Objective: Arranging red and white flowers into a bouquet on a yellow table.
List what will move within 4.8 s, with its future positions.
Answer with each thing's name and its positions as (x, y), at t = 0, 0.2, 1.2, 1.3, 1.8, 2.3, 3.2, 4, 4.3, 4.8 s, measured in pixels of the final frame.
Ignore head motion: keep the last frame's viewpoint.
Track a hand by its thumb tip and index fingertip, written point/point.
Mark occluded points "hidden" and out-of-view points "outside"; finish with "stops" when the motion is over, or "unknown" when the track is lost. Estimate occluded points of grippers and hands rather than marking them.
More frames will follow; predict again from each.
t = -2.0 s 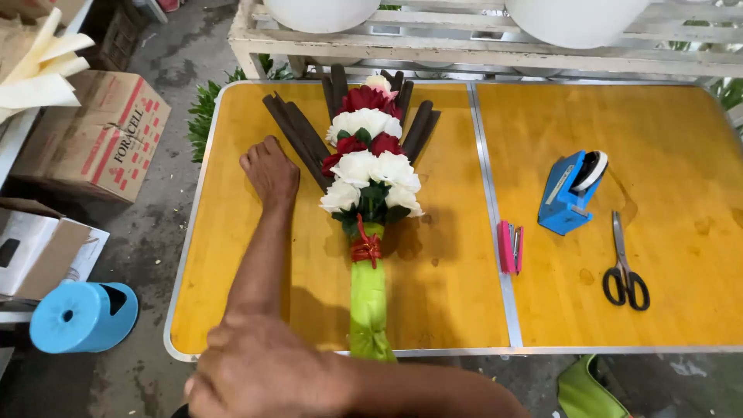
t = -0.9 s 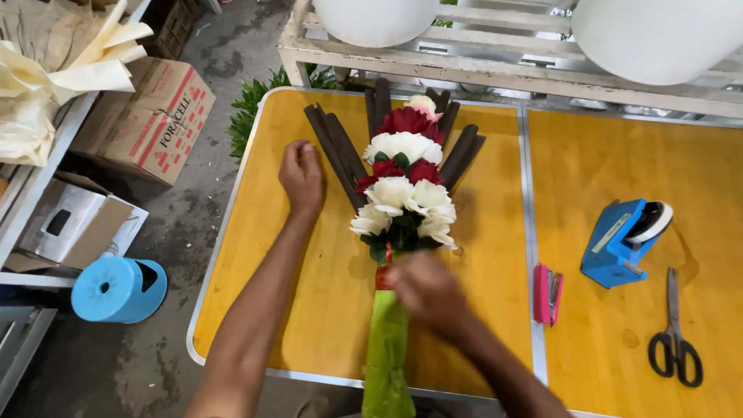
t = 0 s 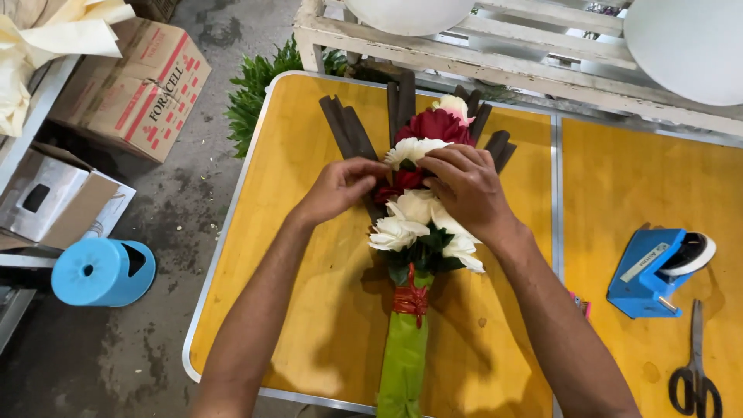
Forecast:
red and white flower bouquet with green wrapped stems: (419, 231) (419, 230) (429, 232) (429, 233) (430, 235) (428, 235) (437, 237) (431, 237) (431, 236) (443, 237)
left hand: (379, 180)/(390, 171) (385, 195)/(392, 184) (457, 194)/(468, 177) (455, 194)/(466, 178) (450, 196)/(441, 192) (445, 197)/(446, 193) (460, 194)/(449, 198) (442, 192)/(446, 194) (442, 185)/(446, 191) (462, 184)/(463, 192)
right hand: (424, 178)/(420, 164) (423, 176)/(418, 171) (480, 201)/(475, 180) (479, 203)/(473, 182) (476, 213)/(468, 205) (470, 205)/(468, 195) (484, 202)/(470, 197) (465, 200)/(461, 194) (467, 204)/(462, 197) (496, 190)/(489, 181)

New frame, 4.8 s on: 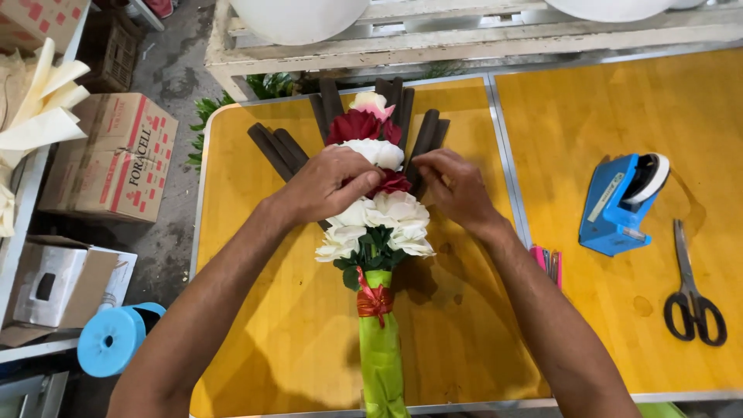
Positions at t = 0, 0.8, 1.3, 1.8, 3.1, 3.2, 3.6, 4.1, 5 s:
red and white flower bouquet with green wrapped stems: (373, 230) (371, 229) (370, 227) (370, 232) (348, 240) (348, 240) (345, 239) stops
left hand: (370, 174)/(383, 180) (415, 163)/(395, 182) (422, 178)/(396, 190) (360, 215)/(323, 179) (346, 329)/(311, 289) (344, 329)/(309, 289) stops
right hand: (421, 169)/(412, 162) (401, 195)/(398, 178) (400, 196)/(391, 189) (428, 168)/(425, 160) (386, 209)/(377, 177) (385, 203)/(381, 187) (383, 202)/(387, 201) (395, 214)/(384, 201) (398, 177)/(394, 171)

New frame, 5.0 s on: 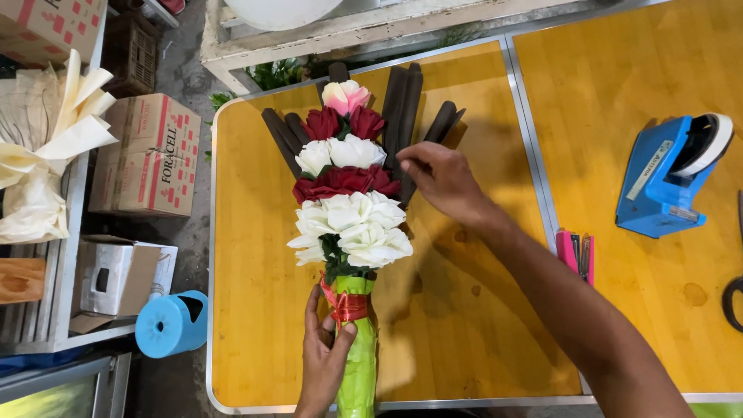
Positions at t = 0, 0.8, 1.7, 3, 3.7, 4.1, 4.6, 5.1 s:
red and white flower bouquet with green wrapped stems: (349, 233) (350, 232) (348, 232) (343, 233) (337, 234) (338, 231) (333, 231) (323, 232)
left hand: (350, 323)/(318, 286) (351, 322)/(319, 285) (349, 322)/(317, 285) (349, 322)/(315, 287) (346, 326)/(313, 288) (344, 325)/(312, 288) (346, 327)/(308, 288) (334, 327)/(316, 289)
right hand: (403, 166)/(399, 159) (395, 177)/(389, 167) (402, 203)/(387, 190) (369, 194)/(341, 166) (352, 199)/(351, 194) (376, 180)/(370, 159) (386, 197)/(364, 184) (381, 166)/(370, 162)

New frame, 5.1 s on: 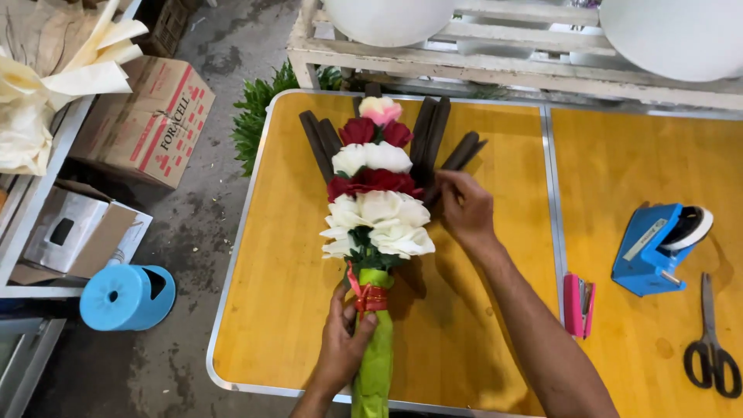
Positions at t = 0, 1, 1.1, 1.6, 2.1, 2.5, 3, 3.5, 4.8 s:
red and white flower bouquet with green wrapped stems: (375, 228) (369, 222) (369, 222) (368, 223) (369, 223) (375, 224) (376, 226) (378, 225) (400, 230)
left hand: (374, 314)/(355, 278) (363, 312)/(355, 283) (363, 311)/(355, 283) (361, 313)/(354, 285) (364, 313)/(357, 285) (364, 314)/(359, 284) (367, 315)/(362, 285) (367, 315)/(362, 283) (361, 234)/(344, 207)
right hand: (446, 182)/(437, 176) (392, 165)/(405, 168) (392, 168)/(399, 162) (387, 163)/(388, 160) (393, 169)/(391, 158) (409, 167)/(406, 164) (421, 181)/(406, 176) (415, 170)/(407, 171) (424, 175)/(415, 164)

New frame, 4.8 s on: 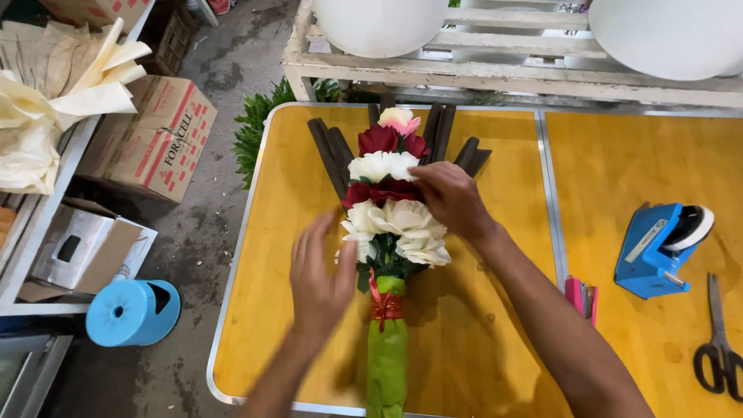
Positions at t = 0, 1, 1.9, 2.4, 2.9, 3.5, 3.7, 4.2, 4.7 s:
left hand: (351, 242)/(334, 215) (409, 169)/(395, 176) (389, 174)/(407, 167) (403, 165)/(405, 173) (398, 176)/(399, 166) (405, 171)/(394, 173) (404, 177)/(399, 184) (393, 173)/(399, 166) (386, 164)/(389, 167)
right hand: (414, 181)/(404, 170) (431, 191)/(417, 186) (416, 177)/(418, 170) (417, 179)/(415, 169) (421, 184)/(418, 168) (415, 181)/(417, 177) (422, 188)/(418, 187) (420, 171)/(414, 153) (410, 175)/(417, 171)

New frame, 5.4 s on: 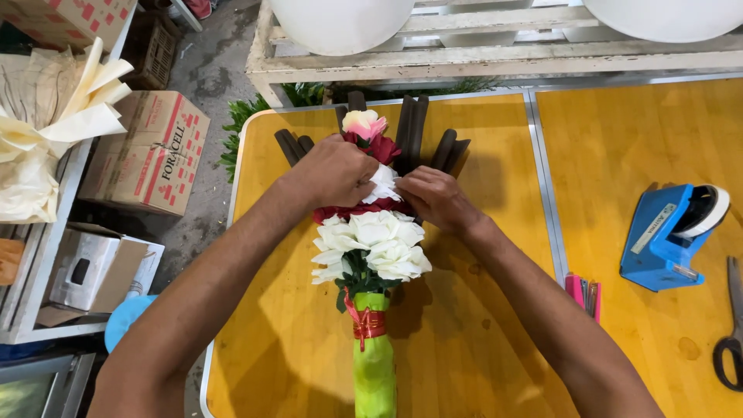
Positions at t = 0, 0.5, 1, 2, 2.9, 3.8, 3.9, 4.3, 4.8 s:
red and white flower bouquet with green wrapped stems: (370, 248) (365, 250) (352, 249) (364, 247) (355, 250) (366, 244) (364, 245) (359, 247) (355, 250)
left hand: (370, 185)/(355, 184) (316, 150)/(323, 160) (332, 183)/(328, 164) (358, 191)/(344, 185) (339, 184)/(339, 162) (342, 183)/(342, 183) (340, 187)/(337, 187) (332, 197)/(336, 199) (327, 184)/(335, 202)
right hand: (399, 191)/(396, 190) (407, 169)/(395, 163) (338, 192)/(320, 162) (368, 187)/(371, 190) (369, 174)/(357, 161) (378, 182)/(378, 180) (379, 183)/(378, 182) (394, 191)/(379, 191) (366, 174)/(344, 170)

